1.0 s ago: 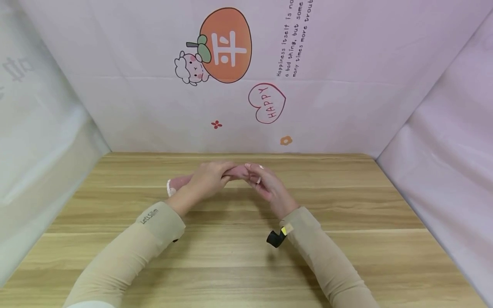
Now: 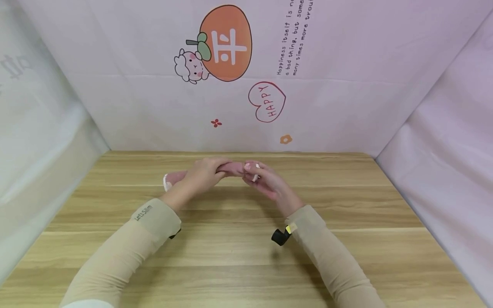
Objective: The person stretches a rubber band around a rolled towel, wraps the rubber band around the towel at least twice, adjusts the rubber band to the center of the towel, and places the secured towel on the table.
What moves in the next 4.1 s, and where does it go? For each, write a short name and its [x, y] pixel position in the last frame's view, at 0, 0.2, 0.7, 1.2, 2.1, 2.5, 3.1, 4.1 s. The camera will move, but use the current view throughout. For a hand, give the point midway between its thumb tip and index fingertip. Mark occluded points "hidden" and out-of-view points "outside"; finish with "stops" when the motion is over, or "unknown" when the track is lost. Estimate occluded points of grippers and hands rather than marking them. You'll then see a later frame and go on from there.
rolled pink towel: [213, 172] [211, 172] [213, 174] [223, 183] [220, 195] [222, 195] [222, 200] [225, 200]
thin rubber band: [247, 171] [247, 170] [244, 169] [247, 170] [246, 175] [248, 176] [250, 181] [251, 182]
left hand: [237, 168] [235, 168] [236, 171] [244, 177] [249, 177] [251, 178] [255, 184] [256, 184]
right hand: [251, 166] [251, 165] [252, 166] [256, 168] [255, 173] [259, 175] [259, 182] [263, 182]

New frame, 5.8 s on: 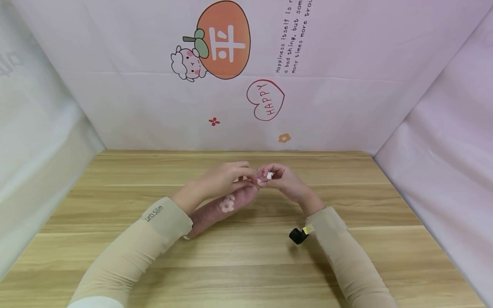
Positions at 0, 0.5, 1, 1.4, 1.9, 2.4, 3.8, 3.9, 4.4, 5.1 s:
rolled pink towel: [228, 203] [226, 202] [228, 204] [232, 204] [234, 204] [236, 202] [229, 187] [229, 187] [231, 190] [235, 197]
left hand: [258, 186] [256, 186] [251, 187] [256, 187] [254, 191] [251, 195] [250, 178] [250, 178] [252, 179] [264, 183]

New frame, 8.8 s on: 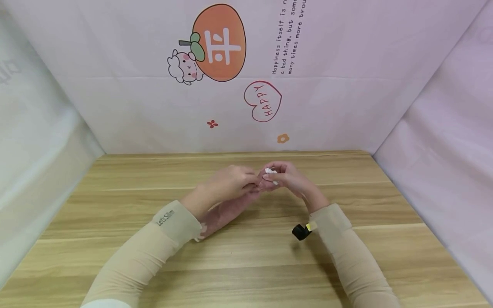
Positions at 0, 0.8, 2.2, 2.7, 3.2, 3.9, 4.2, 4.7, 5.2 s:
rolled pink towel: [237, 203] [237, 204] [241, 201] [241, 194] [237, 188] [233, 186] [234, 187] [234, 192] [236, 191]
left hand: [263, 187] [258, 187] [256, 189] [258, 189] [251, 187] [246, 185] [245, 184] [253, 185] [260, 183]

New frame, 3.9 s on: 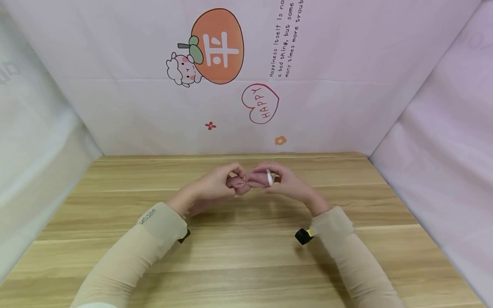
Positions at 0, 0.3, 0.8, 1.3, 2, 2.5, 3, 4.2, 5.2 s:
rolled pink towel: [230, 187] [231, 188] [232, 193] [233, 192] [232, 197] stops
thin rubber band: [246, 181] [247, 181] [250, 181] [253, 180] [254, 187] [255, 188] [253, 187] [254, 189] [248, 189]
left hand: [243, 186] [243, 185] [250, 186] [257, 184] [259, 190] [258, 190] [258, 193] [257, 192] [248, 192]

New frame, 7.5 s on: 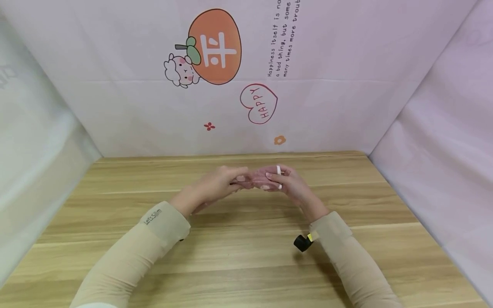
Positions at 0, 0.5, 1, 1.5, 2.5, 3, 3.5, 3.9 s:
rolled pink towel: [237, 184] [237, 186] [234, 186] [233, 185] [232, 193] [233, 200] stops
thin rubber band: [248, 180] [247, 182] [246, 184] [245, 184] [247, 194] stops
left hand: [254, 185] [252, 190] [249, 186] [248, 187] [245, 191] [249, 197] stops
right hand: [270, 174] [269, 177] [266, 179] [262, 183] [265, 190] stops

